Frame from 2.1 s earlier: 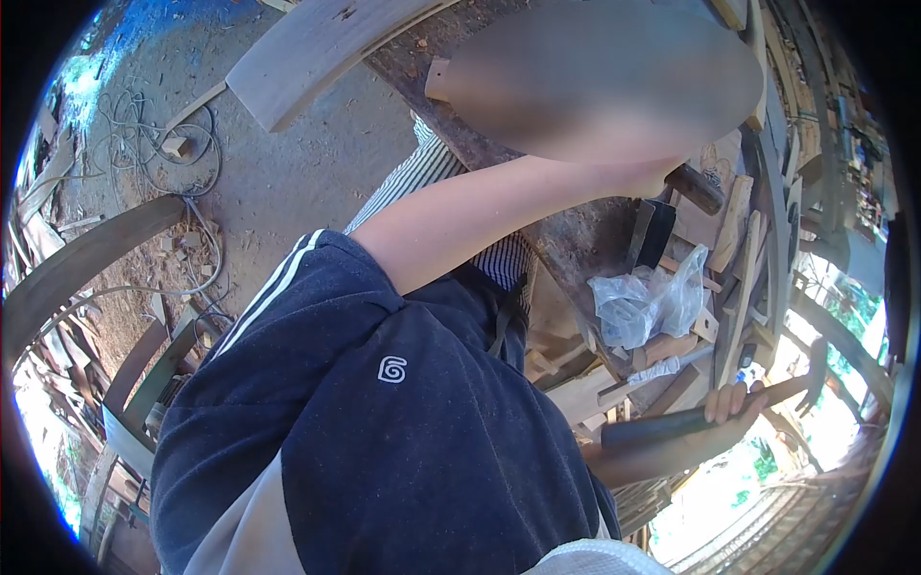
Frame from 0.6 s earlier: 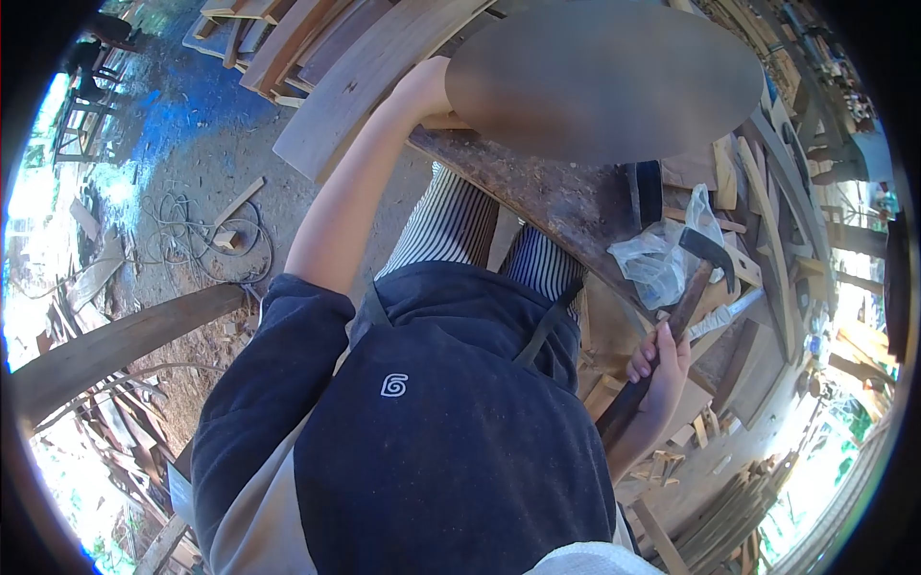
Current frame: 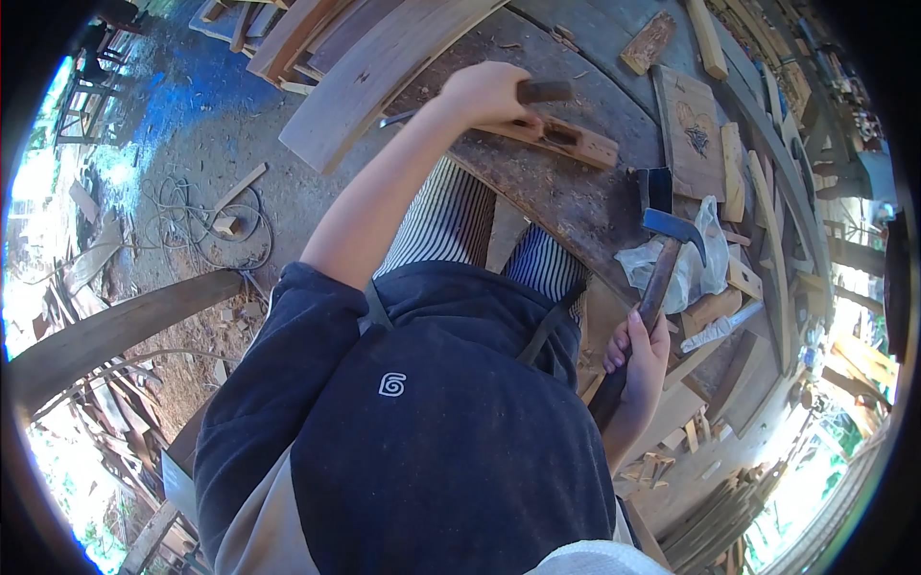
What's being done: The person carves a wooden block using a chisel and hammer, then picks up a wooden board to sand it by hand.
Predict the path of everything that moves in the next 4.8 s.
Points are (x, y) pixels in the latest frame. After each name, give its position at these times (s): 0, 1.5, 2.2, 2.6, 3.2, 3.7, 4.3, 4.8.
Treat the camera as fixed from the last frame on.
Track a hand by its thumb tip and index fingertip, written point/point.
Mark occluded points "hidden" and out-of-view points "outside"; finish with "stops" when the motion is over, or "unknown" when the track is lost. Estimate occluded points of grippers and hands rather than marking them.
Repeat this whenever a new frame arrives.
wooden-handled chisel: (497, 98) (640, 175) (644, 177) (633, 180) (637, 172) (633, 170) (632, 170) (622, 170)
claw hammer: (643, 316) (711, 386) (724, 388) (710, 364) (715, 367) (721, 369) (695, 330) (688, 308)
mortised wooden block: (547, 134) (568, 134) stops
left hand: (535, 120)/(519, 91) (667, 213)/(674, 195) (666, 207)/(669, 190) (654, 206)/(658, 193) (660, 197)/(662, 186) (656, 195)/(659, 185) (652, 193)/(655, 182) (645, 195)/(648, 183)
right hand: (636, 311)/(637, 317) (735, 359)/(719, 353) (761, 367)/(749, 359) (731, 341)/(718, 341) (738, 337)/(724, 335) (752, 335)/(738, 329) (733, 307)/(719, 305) (705, 299)/(690, 301)

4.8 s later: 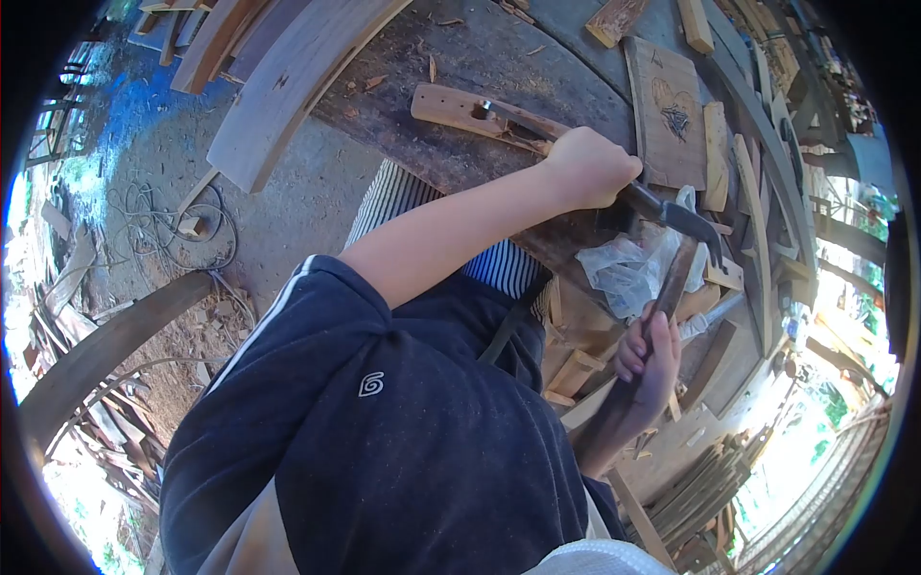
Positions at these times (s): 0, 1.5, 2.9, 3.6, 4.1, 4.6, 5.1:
wooden-handled chisel: (583, 161) (465, 49) (569, 67) (618, 123) (627, 135) (608, 183) (631, 169)
claw hammer: (655, 323) (632, 367) (635, 365) (735, 440) (748, 403) (685, 407) (669, 403)
left hand: (610, 190)/(615, 176) (496, 80)/(473, 66) (618, 88)/(592, 86) (642, 148)/(651, 127) (635, 164)/(648, 133) (621, 212)/(630, 190) (639, 196)/(646, 165)
right hand: (675, 315)/(658, 316) (636, 358)/(630, 359) (639, 354)/(630, 358) (769, 433)/(753, 398) (739, 368)/(725, 352) (701, 384)/(693, 378) (674, 393)/(661, 396)

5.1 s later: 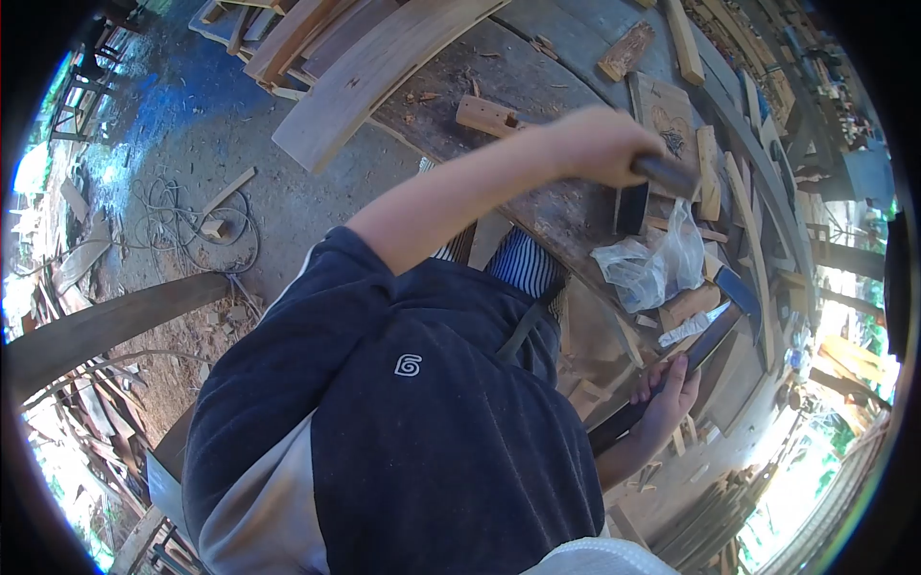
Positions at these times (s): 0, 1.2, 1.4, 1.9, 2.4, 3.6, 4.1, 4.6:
wooden-handled chisel: (633, 162) (598, 165) (637, 246) (632, 248) (640, 239) (642, 228) (634, 204) (639, 202)
claw hammer: (682, 367) (667, 362) (674, 363) (674, 359) (673, 355) (707, 396) (704, 412) (709, 406)
mortised wooden block: (504, 122) (504, 122) (504, 122) (504, 122) (504, 122) (504, 122) (504, 122) (539, 150)
left hand: (641, 181)/(644, 160) (608, 187)/(607, 169) (642, 264)/(646, 254) (634, 272)/(638, 262) (641, 265)/(648, 251) (652, 253)/(654, 238) (647, 230)/(652, 212) (643, 226)/(647, 209)

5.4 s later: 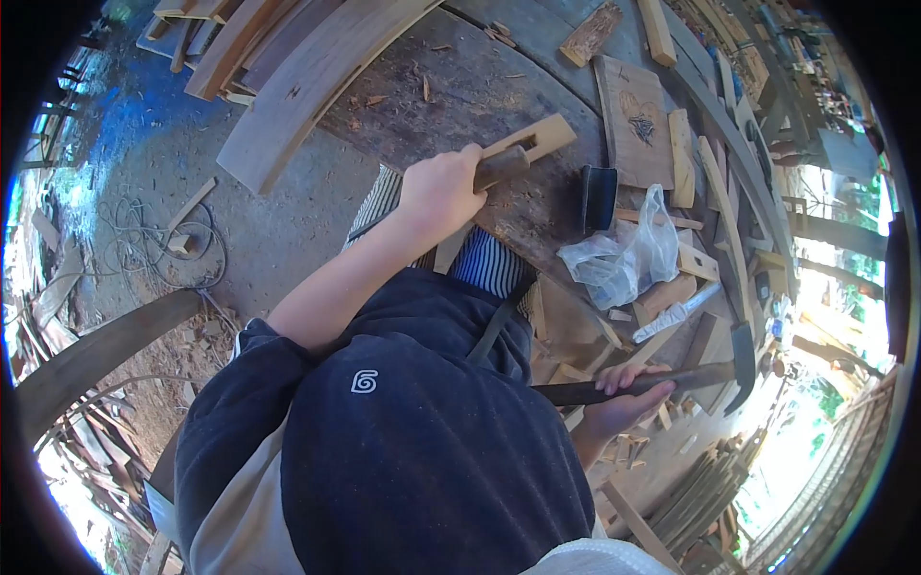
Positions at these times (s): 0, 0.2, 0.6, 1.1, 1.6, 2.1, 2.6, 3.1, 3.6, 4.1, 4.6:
wooden-handled chisel: (453, 187) (449, 145) (412, 133) (403, 125) (557, 204) (581, 211) (594, 212) (595, 204) (589, 189) (573, 188) (580, 223)
claw hammer: (655, 382) (649, 381) (641, 382) (639, 382) (649, 379) (655, 380) (656, 376) (707, 402) (693, 375) (661, 359) (649, 360)
mortised wooden block: (515, 148) (493, 138) (466, 124) (456, 118) (491, 138) stops
left hand: (482, 199)/(470, 164) (477, 176)/(454, 132) (444, 155)/(418, 125) (426, 139)/(412, 114) (576, 223)/(578, 202) (606, 237)/(612, 221) (619, 232)/(624, 216) (623, 227)/(627, 208) (617, 207)/(618, 191) (601, 202)/(602, 190) (604, 238)/(610, 223)
right hand: (676, 386)/(652, 370) (671, 379)/(646, 367) (662, 379)/(639, 369) (662, 377)/(641, 368) (668, 376)/(647, 366) (678, 377)/(654, 366) (678, 374)/(656, 361) (739, 417)/(720, 384) (702, 364)/(689, 356) (684, 344)/(667, 339) (660, 356)/(640, 353)

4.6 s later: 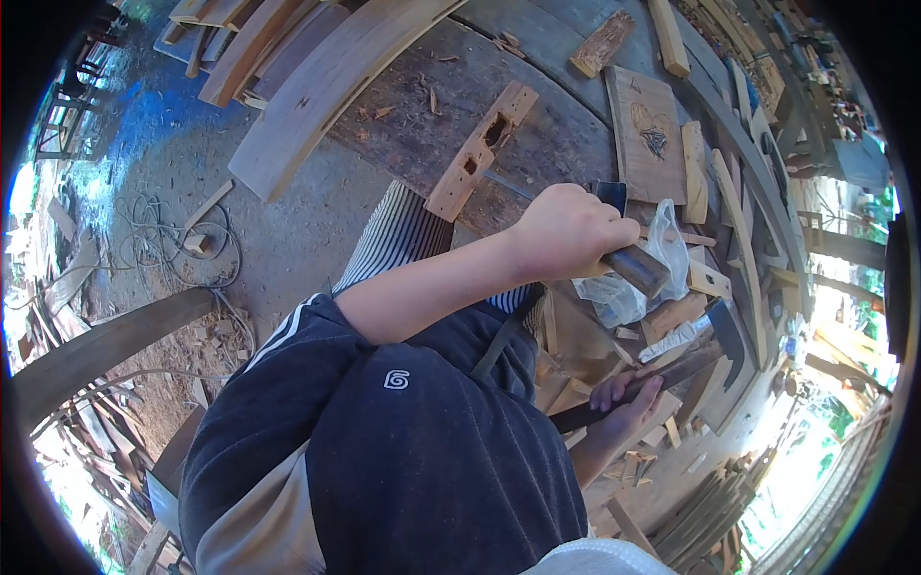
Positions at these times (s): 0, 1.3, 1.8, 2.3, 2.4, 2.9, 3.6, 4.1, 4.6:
wooden-handled chisel: (583, 240) (584, 231) (570, 212) (602, 252) (587, 245) (475, 204) (561, 345) (486, 238) (631, 258)
claw hammer: (651, 382) (672, 405) (639, 352) (639, 375) (643, 386) (608, 349) (666, 376) (716, 340) (696, 336)
mortised wooden block: (482, 149) (482, 149) (482, 149) (482, 149) (482, 149) (526, 162) (702, 374) (678, 358) (705, 358)
left hand: (607, 255)/(613, 240) (608, 249)/(612, 231) (605, 233)/(604, 218) (616, 263)/(621, 246) (606, 263)/(610, 241) (490, 230)/(472, 187) (574, 366)/(573, 337) (501, 223)/(487, 199) (654, 251)/(648, 234)
right hand: (662, 379)/(642, 374) (691, 411)/(674, 392) (637, 362)/(624, 350) (638, 378)/(623, 367) (651, 386)/(633, 374) (605, 360)/(604, 356) (692, 354)/(700, 342) (712, 336)/(725, 343) (705, 336)/(710, 339)

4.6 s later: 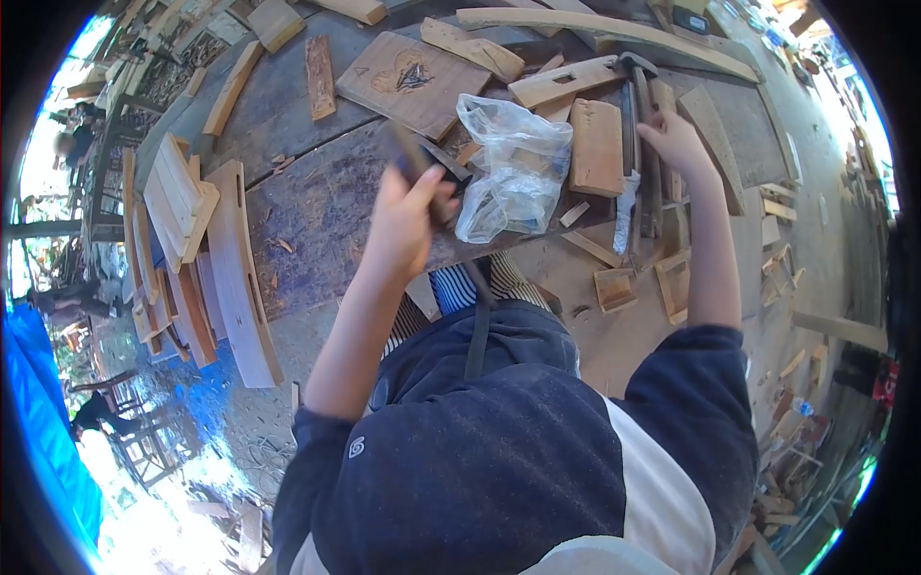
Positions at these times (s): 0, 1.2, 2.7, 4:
wooden-handled chisel: (432, 194) (564, 101) stops
claw hammer: (646, 137) (635, 154) stops
wide curved wooden board: (239, 276) (268, 268) (286, 307) (324, 213)
left hand: (435, 168)/(431, 159) (262, 323)/(242, 331) (241, 387)/(260, 367) (316, 287)/(309, 275)
right hand: (643, 129)/(657, 123) (349, 295)/(343, 286) (319, 133)/(321, 120) (473, 230)/(468, 223)

